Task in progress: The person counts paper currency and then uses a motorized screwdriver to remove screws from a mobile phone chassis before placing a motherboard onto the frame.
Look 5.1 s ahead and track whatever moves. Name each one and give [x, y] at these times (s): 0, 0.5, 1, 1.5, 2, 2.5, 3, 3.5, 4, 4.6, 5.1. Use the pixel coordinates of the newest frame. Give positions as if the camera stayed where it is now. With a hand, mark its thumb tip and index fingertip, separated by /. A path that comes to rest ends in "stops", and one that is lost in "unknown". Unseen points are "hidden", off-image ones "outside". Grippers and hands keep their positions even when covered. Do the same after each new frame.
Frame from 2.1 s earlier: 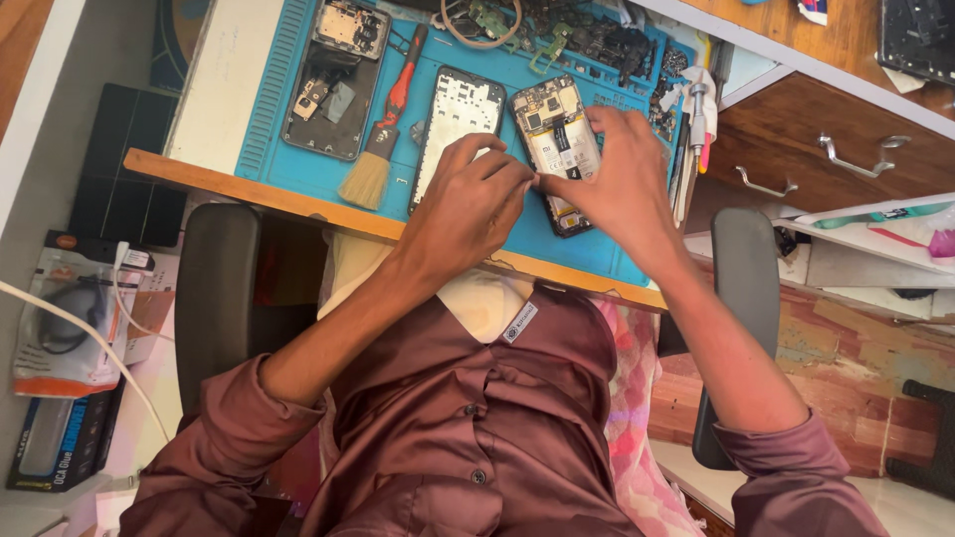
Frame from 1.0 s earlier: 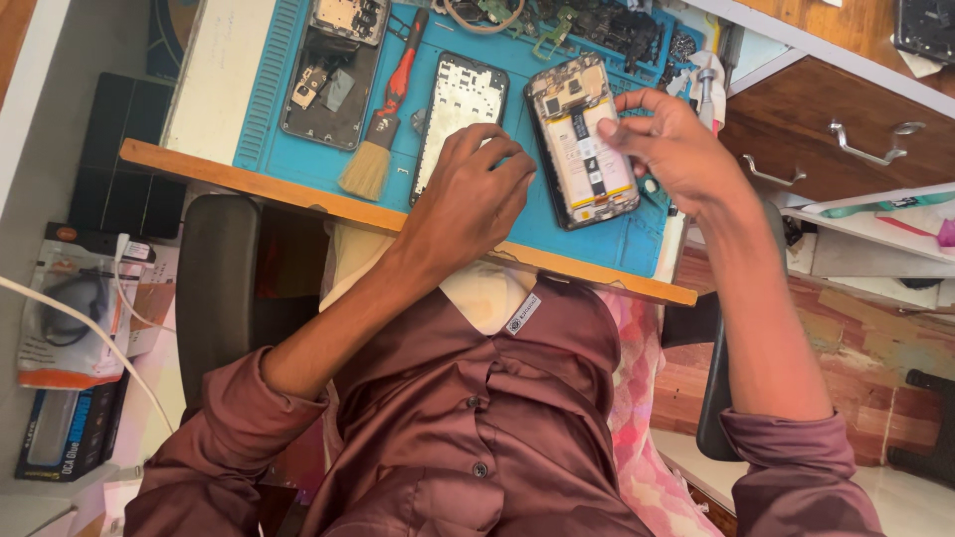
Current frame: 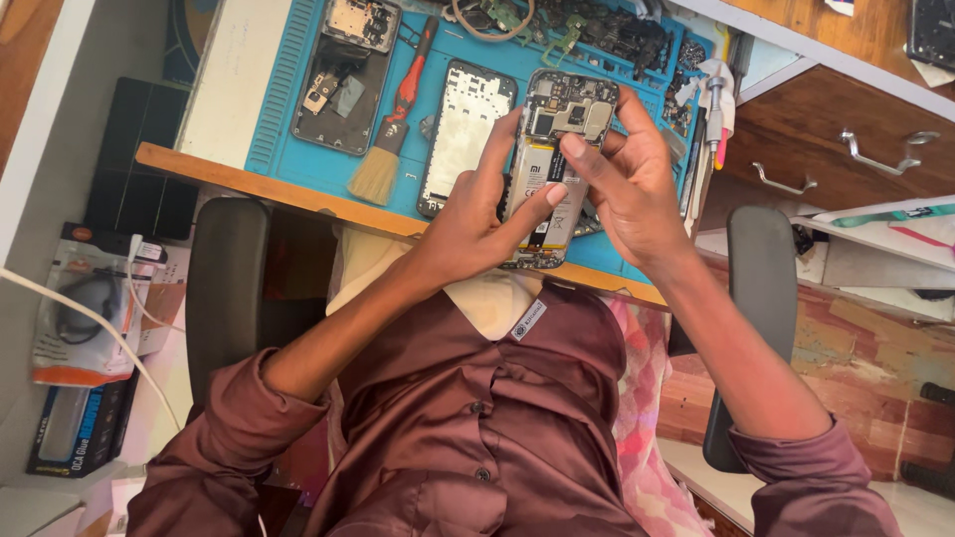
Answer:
open phone chassis with battery and motherboard: [555, 170] [558, 174] [555, 174] [555, 179] [546, 169] [550, 174] [501, 130] [499, 141] [504, 147] [512, 152] [541, 193]
left hand: [557, 193]/[533, 103] [561, 199]/[536, 110] [557, 197]/[531, 107] [556, 184]/[535, 108] [550, 165]/[527, 102] [553, 171]/[536, 103] [488, 117]/[475, 65] [478, 107]/[498, 73] [491, 120]/[499, 89] [503, 127]/[510, 96] [551, 172]/[559, 136]
right hand: [572, 142]/[583, 85] [570, 146]/[581, 95] [570, 147]/[582, 97] [569, 146]/[585, 100] [580, 139]/[576, 65] [581, 140]/[580, 90] [627, 108]/[621, 82] [600, 184]/[603, 166] [614, 147]/[595, 106] [618, 188]/[614, 170] [628, 139]/[627, 111]

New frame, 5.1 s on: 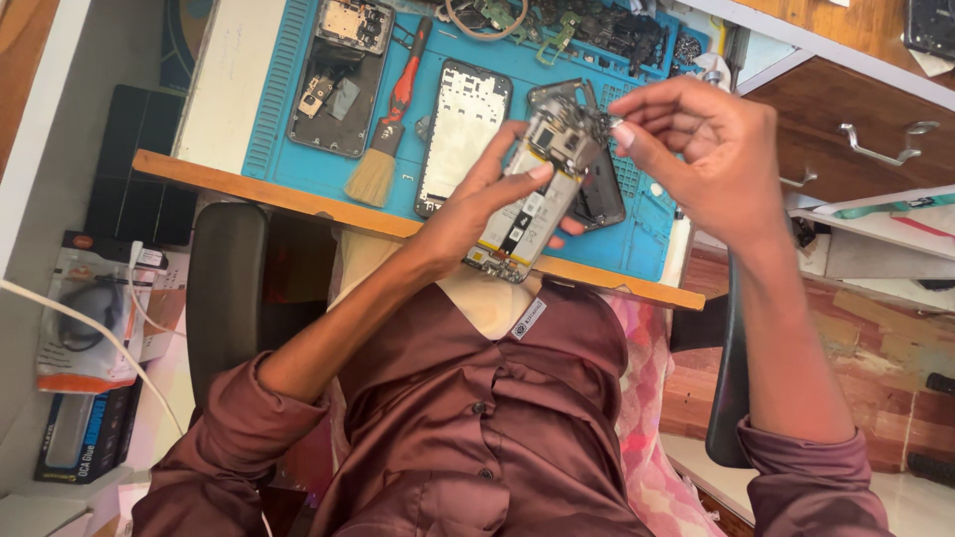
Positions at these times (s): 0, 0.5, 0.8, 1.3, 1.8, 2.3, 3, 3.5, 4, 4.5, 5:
open phone chassis with battery and motherboard: [536, 191] [540, 202] [540, 207] [541, 208] [537, 191] [537, 187] [538, 191] [547, 215] stops
tiny phone component: [615, 121] [581, 126] [576, 131] [587, 126] [599, 131] [596, 133] [624, 93] [578, 134] [582, 138] [575, 144] [573, 144]
left hand: [544, 170]/[552, 133] [561, 190]/[564, 168] [565, 198]/[564, 163] [570, 210]/[561, 160] [557, 200]/[543, 126] [554, 193]/[536, 109] [547, 191]/[544, 124] [562, 218]/[562, 163] [563, 221]/[564, 164] stops
right hand: [620, 135]/[619, 107] [608, 125]/[592, 118] [610, 125]/[588, 122] [605, 120]/[598, 111] [616, 139]/[599, 113] [605, 137]/[602, 109] [629, 104]/[631, 79] [598, 134]/[585, 119] [600, 134]/[593, 127] [610, 143]/[586, 127] [607, 140]/[586, 131]

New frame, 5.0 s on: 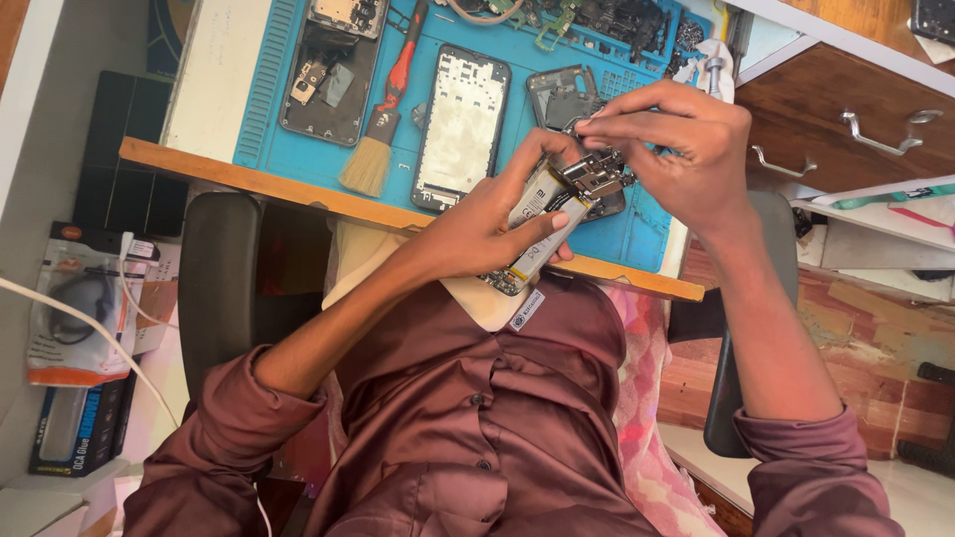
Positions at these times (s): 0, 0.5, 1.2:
right hand: [611, 129]/[590, 119] [590, 143]/[587, 118] [600, 144]/[591, 116]

